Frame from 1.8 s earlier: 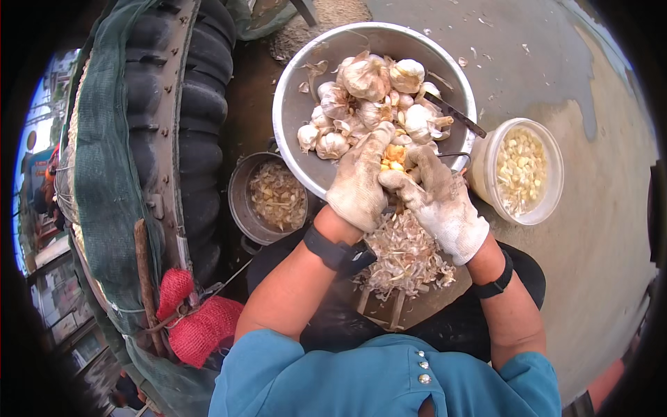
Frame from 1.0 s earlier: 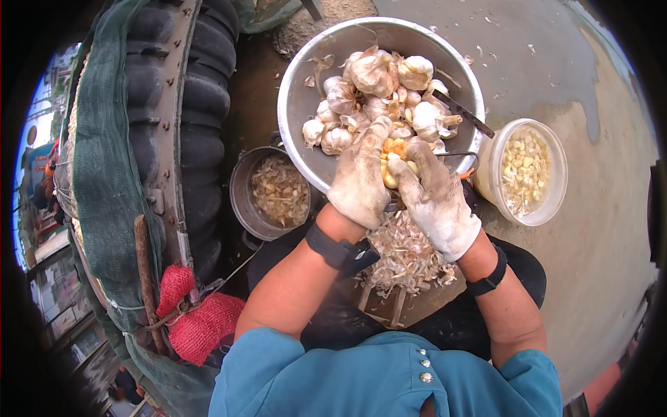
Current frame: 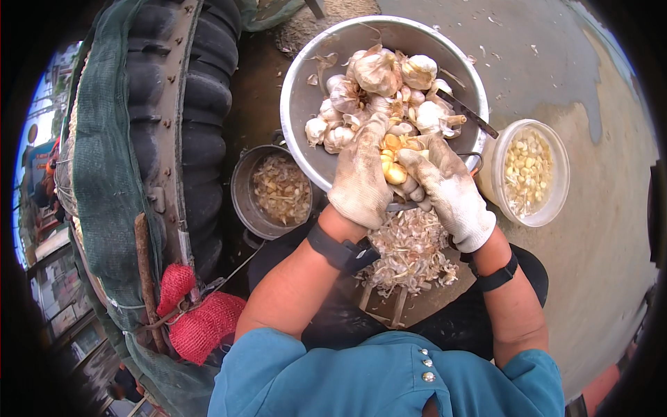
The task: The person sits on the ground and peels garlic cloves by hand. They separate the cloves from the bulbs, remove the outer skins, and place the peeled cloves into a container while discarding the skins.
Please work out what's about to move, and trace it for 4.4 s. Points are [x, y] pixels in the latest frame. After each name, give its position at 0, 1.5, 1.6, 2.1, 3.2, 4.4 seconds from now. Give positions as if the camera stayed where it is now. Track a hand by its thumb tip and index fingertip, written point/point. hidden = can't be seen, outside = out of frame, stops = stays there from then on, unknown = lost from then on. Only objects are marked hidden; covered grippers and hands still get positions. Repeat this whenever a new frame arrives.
partly peeled garlic bulb: [395, 160] [401, 183] [402, 184] [407, 189] [410, 187] [398, 172]
peeled garlic cloves: hidden [444, 143] [442, 144] [433, 152] [423, 159] [448, 171]
left hand: [398, 140]/[401, 118] [394, 172]/[415, 139] [396, 175]/[417, 142] [395, 189]/[422, 154] [414, 169]/[409, 137] [395, 158]/[407, 129]
right hand: [408, 162]/[401, 151] [444, 147]/[426, 126] [441, 148]/[424, 128] [446, 142]/[425, 121] [431, 149]/[424, 151] [462, 136]/[434, 126]

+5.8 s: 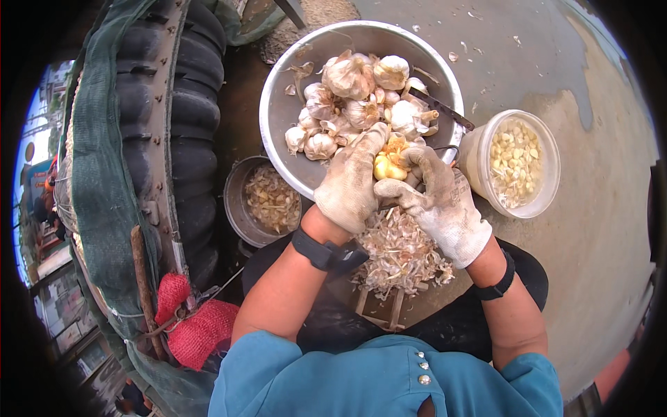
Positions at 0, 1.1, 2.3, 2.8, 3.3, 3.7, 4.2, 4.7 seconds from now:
partly peeled garlic bulb: [391, 162] [380, 156] [370, 147] [355, 139] [367, 144] [374, 147] [381, 140] [375, 142]
peeled garlic cloves: hidden hidden [399, 166] [422, 171] [477, 151] hidden hidden hidden
left hand: [397, 175]/[385, 130] [389, 171]/[378, 135] [382, 155]/[371, 128] [352, 147]/[359, 115] [358, 152]/[363, 121] [375, 156]/[371, 125] [378, 150]/[380, 133] [381, 150]/[379, 125]
right hand: [391, 182]/[405, 157] [378, 179]/[394, 145] [377, 174]/[381, 148] [423, 130]/[396, 153] [505, 116]/[479, 142] [505, 115]/[504, 116] [368, 169]/[374, 144] [377, 161]/[392, 137]

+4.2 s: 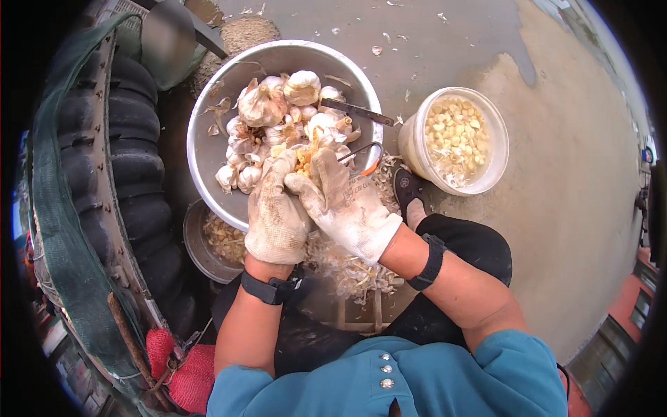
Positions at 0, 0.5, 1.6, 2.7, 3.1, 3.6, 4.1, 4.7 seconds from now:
partly peeled garlic bulb: [302, 160] [298, 163] [315, 173] [295, 175] [294, 195] [293, 175] stops
left hand: [300, 171]/[301, 153] [304, 170]/[297, 145] [332, 198]/[312, 152] [307, 203]/[321, 181] [291, 195]/[307, 180] [303, 195]/[311, 180] [300, 183]/[307, 178] [304, 188]/[313, 178]
right hand: [295, 192]/[298, 164] [303, 181]/[316, 152] [322, 182]/[309, 161] [324, 173]/[308, 164] [309, 188]/[305, 164] [319, 187]/[308, 161] [316, 174]/[313, 160] [315, 190]/[312, 159]

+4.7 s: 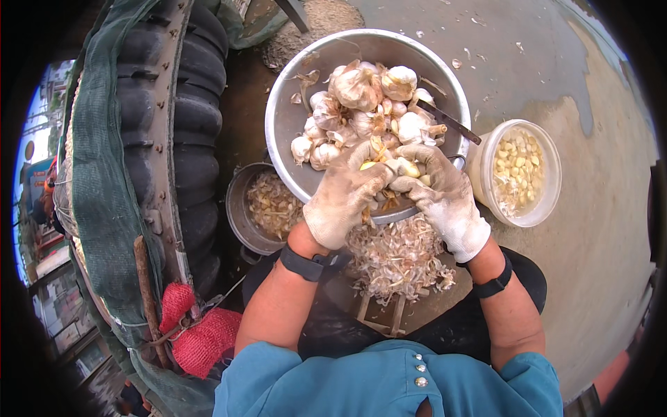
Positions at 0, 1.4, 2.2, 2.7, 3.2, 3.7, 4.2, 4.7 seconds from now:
partly peeled garlic bulb: [376, 169] [377, 179] [383, 185] [382, 173] [371, 166] [383, 165] [394, 168] [387, 167]
peeled garlic cloves: [413, 171] [409, 169] [408, 170] [419, 176] [435, 187] [441, 190] [427, 196] [437, 179]
left hand: [391, 181]/[395, 173] [384, 179]/[393, 166] [392, 188]/[398, 174] [399, 195]/[397, 177] [378, 183]/[388, 160] [393, 188]/[402, 170] [402, 178]/[401, 160] [408, 187]/[404, 159]
right hand: [398, 186]/[400, 154] [400, 187]/[399, 155] [408, 177]/[399, 165] [430, 151]/[408, 156] [432, 154]/[410, 156] [446, 149]/[419, 167] [437, 152]/[411, 176] [444, 149]/[422, 170]

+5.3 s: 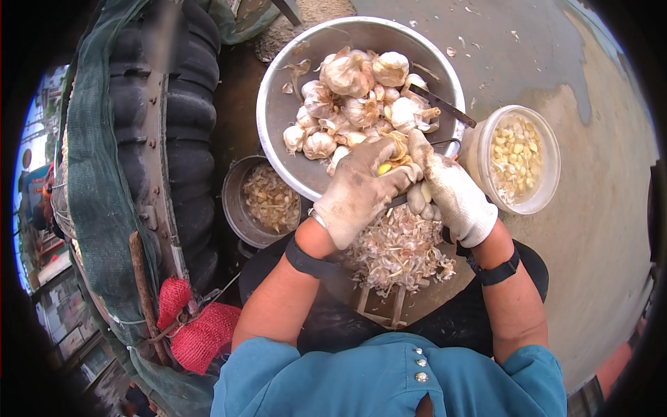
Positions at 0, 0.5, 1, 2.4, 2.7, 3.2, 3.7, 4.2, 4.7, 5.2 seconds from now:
partly peeled garlic bulb: [393, 160] [393, 161] [394, 176] [381, 160] [375, 155] [380, 155] [386, 167] [396, 159] [423, 183] [405, 252]
peeled garlic cloves: [426, 191] hidden hidden hidden hidden [435, 167] hidden hidden hidden hidden
left hand: [414, 175]/[414, 163] [407, 164]/[414, 166] [392, 162]/[401, 153] [391, 151]/[403, 144] [383, 160]/[393, 138] [395, 164]/[402, 148] [389, 173]/[405, 158] [400, 177]/[404, 163] [422, 207]/[416, 177] [416, 274]/[417, 243]
right hand: [425, 156]/[410, 177] [418, 163]/[414, 167] [422, 154]/[407, 173] [418, 150]/[405, 147] [426, 142]/[418, 150] [444, 139]/[420, 145] [430, 143]/[414, 157] [543, 138]/[554, 133] [449, 203]/[448, 192] [414, 271]/[412, 244]

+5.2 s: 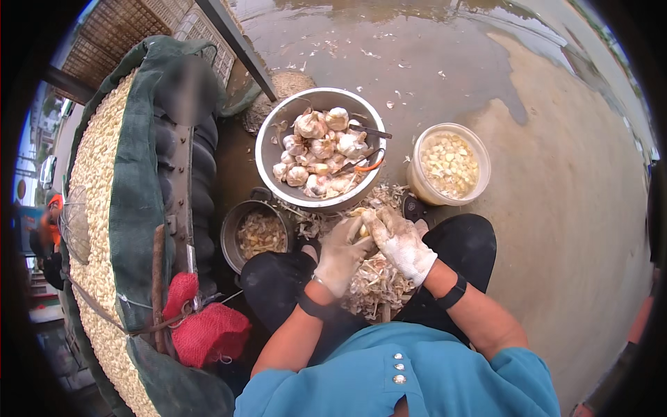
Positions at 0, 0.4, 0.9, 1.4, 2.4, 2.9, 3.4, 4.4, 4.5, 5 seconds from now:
partly peeled garlic bulb: [362, 224] [366, 242] [375, 264] [376, 269] [366, 284] [371, 285] hidden hidden hidden hidden
left hand: [373, 239]/[369, 218] [377, 259]/[375, 235] [385, 280]/[385, 263] [393, 283]/[390, 273] [363, 297]/[363, 274] [376, 305]/[378, 277] [366, 281]/[369, 267] [355, 273]/[355, 267] [352, 269]/[354, 259] [370, 266]/[376, 265]
right hand: [370, 234]/[366, 219] [379, 239]/[376, 243] [376, 267]/[384, 264] [378, 263]/[392, 265] [378, 284]/[383, 283] [385, 274]/[382, 276] [418, 252]/[387, 263] [385, 278]/[374, 278] [384, 276]/[371, 278] [392, 274]/[384, 272]

